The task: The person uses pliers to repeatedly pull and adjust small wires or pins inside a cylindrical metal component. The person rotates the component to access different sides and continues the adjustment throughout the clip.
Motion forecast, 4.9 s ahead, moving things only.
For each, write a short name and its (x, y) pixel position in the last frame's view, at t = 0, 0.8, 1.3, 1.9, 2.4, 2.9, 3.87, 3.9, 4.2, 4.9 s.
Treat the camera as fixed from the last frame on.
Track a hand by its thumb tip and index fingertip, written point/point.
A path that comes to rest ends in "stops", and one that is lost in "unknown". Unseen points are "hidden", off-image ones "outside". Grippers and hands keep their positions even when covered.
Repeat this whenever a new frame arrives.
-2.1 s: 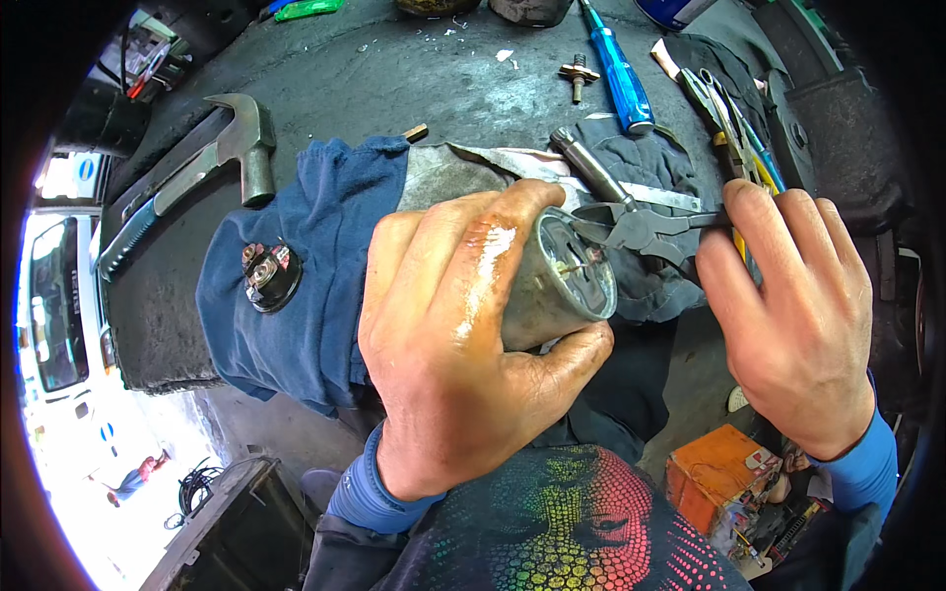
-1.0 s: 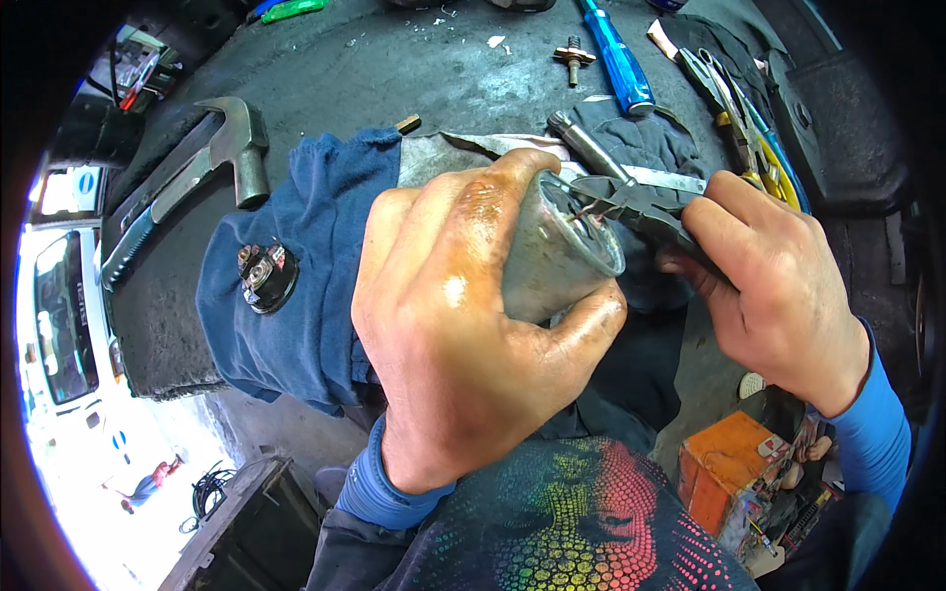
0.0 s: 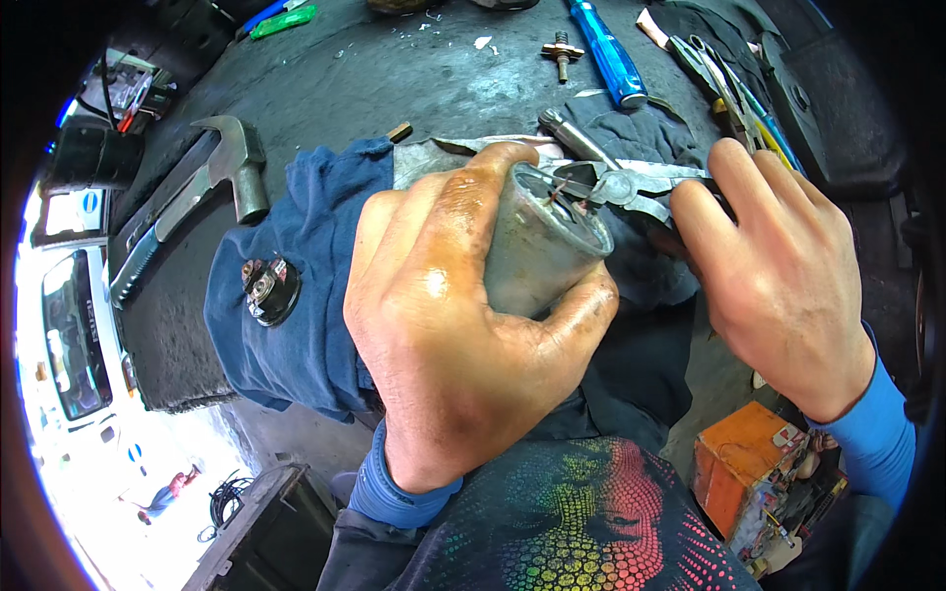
black diagonal cutting pliers: (634, 189) (639, 210) (636, 190) (625, 182) (625, 194) (622, 185) (625, 200) (624, 200) (619, 193) (620, 183)
right hand: (698, 229)/(707, 211) (663, 263)/(684, 233) (709, 222)/(706, 200) (699, 218)/(706, 200) (675, 245)/(693, 229) (692, 225)/(701, 201) (682, 244)/(692, 227) (679, 244)/(690, 228) (681, 235)/(684, 210) (683, 217)/(699, 192)

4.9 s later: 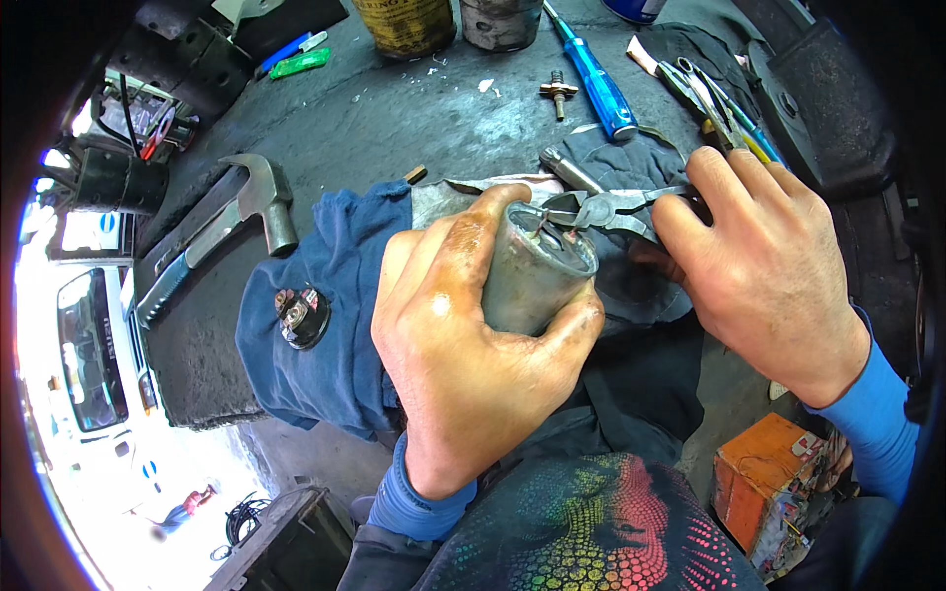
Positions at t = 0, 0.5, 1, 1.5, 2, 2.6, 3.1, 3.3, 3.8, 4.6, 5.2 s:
black diagonal cutting pliers: (615, 211) (620, 215) (619, 222) (613, 217) (612, 206) (612, 208) (619, 216) (616, 221) (626, 192) (610, 203) (610, 209)
right hand: (675, 239)/(687, 214) (664, 231)/(685, 190) (670, 240)/(669, 211) (650, 247)/(685, 214) (685, 229)/(688, 212) (678, 226)/(684, 181) (660, 233)/(671, 205) (647, 245)/(656, 212) (629, 229)/(653, 174) (701, 220)/(683, 199) (690, 231)/(685, 212)

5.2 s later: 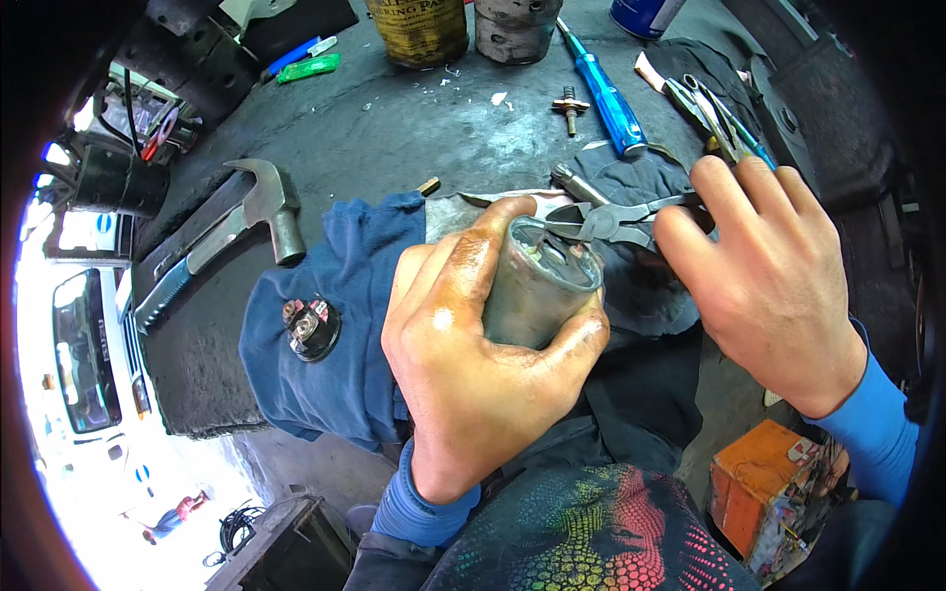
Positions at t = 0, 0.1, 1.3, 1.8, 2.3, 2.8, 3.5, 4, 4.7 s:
cylindrical metal solenoid body: (540, 281) (541, 282) (473, 339) (509, 303) (532, 357) (540, 394) (538, 403) (528, 397) (519, 383)
black diagonal cutting pliers: (619, 225) (620, 224) (724, 279) (656, 406) (595, 472) (570, 475) (563, 473) (553, 466) (547, 462)
left hand: (560, 302)/(524, 211) (561, 304)/(525, 211) (557, 368)/(474, 286) (558, 347)/(538, 266) (570, 343)/(561, 295) (579, 368)/(577, 338) (589, 387)/(584, 348) (572, 363)/(580, 341) (559, 333)/(563, 326)
right hand: (696, 246)/(692, 228) (698, 244)/(694, 226) (699, 375)/(705, 306) (630, 478)/(654, 439) (627, 501)/(594, 522) (612, 502)/(593, 539) (606, 480)/(611, 527) (572, 501)/(590, 528) (560, 504)/(566, 514)

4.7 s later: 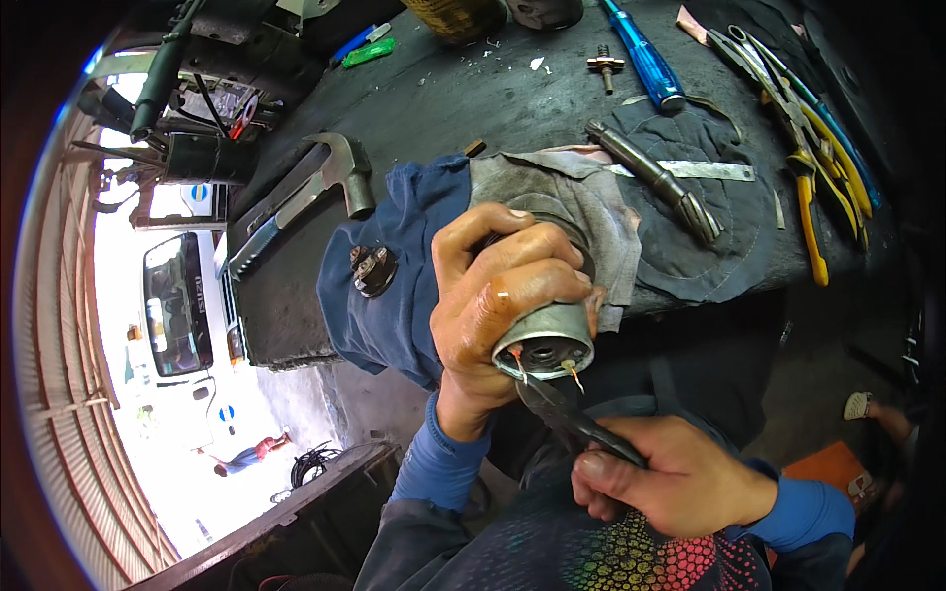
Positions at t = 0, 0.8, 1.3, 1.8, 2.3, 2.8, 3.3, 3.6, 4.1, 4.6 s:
cylindrical metal solenoid body: (544, 331) (540, 348) (542, 350) (551, 343) (546, 339) (541, 345) (548, 357) (549, 359) (553, 347) (549, 344)
left hand: (595, 289)/(583, 277) (598, 306)/(589, 301) (604, 322)/(592, 300) (602, 315)/(596, 290) (598, 305)/(589, 283) (602, 308)/(590, 293) (605, 331)/(597, 307) (605, 332)/(597, 307) (603, 321)/(592, 298) (603, 316)/(591, 292)
right hand: (569, 464)/(581, 480) (584, 456)/(596, 499) (560, 472)/(584, 500) (558, 475)/(570, 467) (557, 467)/(580, 458) (578, 462)/(573, 512) (581, 456)/(590, 511) (555, 476)/(584, 512) (556, 471)/(564, 466) (563, 467)/(575, 461)

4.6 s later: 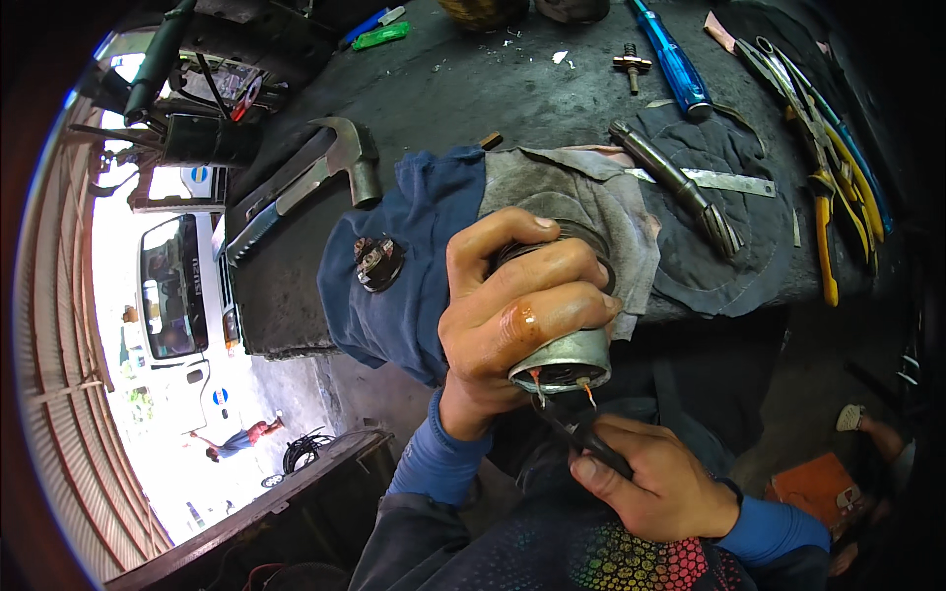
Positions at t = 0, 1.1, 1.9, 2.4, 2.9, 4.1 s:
black diagonal cutting pliers: (576, 430) (559, 440) (559, 422) (559, 439) (567, 444) (559, 446)
left hand: (618, 321)/(611, 299) (619, 337)/(612, 313) (616, 305)/(607, 286) (613, 306)/(600, 300) (617, 328)/(610, 320) (617, 313)/(601, 301)
right hand: (567, 471)/(578, 464) (560, 472)/(571, 521) (555, 455)/(577, 437) (585, 471)/(571, 518) (581, 470)/(587, 520) (553, 491)/(567, 483)

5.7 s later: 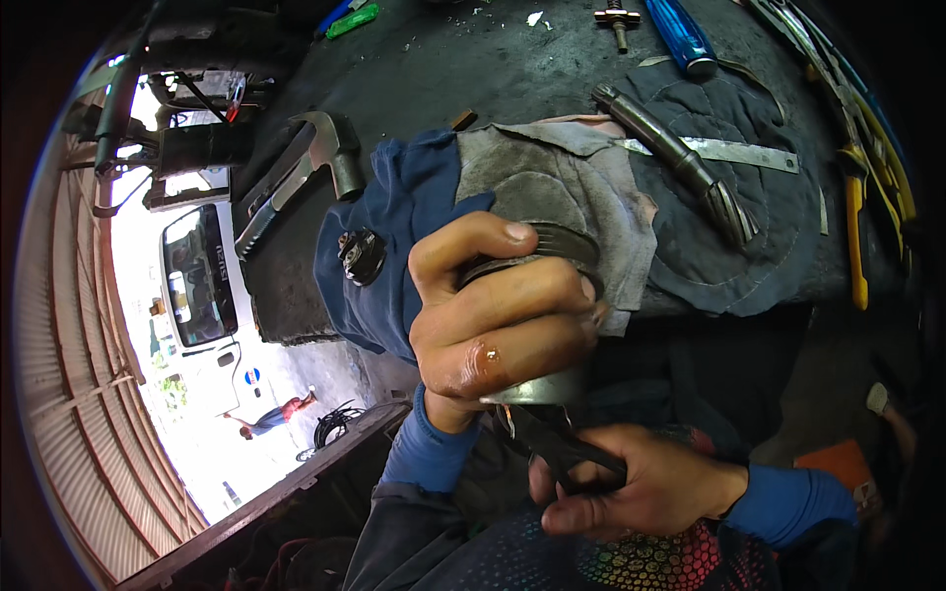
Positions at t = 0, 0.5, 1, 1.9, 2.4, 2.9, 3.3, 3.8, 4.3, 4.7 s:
cylindrical metal solenoid body: (537, 378) (540, 363) (535, 353) (511, 342) (519, 224) (580, 167) (592, 171) (582, 148) (578, 155) (579, 179)
black diagonal cutting pliers: (556, 445) (561, 428) (552, 415) (569, 449) (621, 400) (630, 397) (639, 390) (670, 371) stops
left hand: (600, 320)/(583, 334) (612, 304)/(594, 313) (611, 302)/(586, 299) (595, 287)/(555, 287) (616, 227)/(525, 163) (638, 194)/(561, 133) (640, 198)/(567, 130) (636, 191)/(561, 116) (639, 178)/(561, 125) (642, 211)/(551, 135)
right hand: (529, 520)/(540, 497) (540, 464)/(550, 442) (546, 443)/(558, 407) (566, 480)/(586, 466) (599, 442)/(611, 439) (608, 439)/(613, 439) (620, 430)/(619, 440) (655, 407)/(650, 430) (661, 417)/(648, 435) (658, 416)/(646, 435)

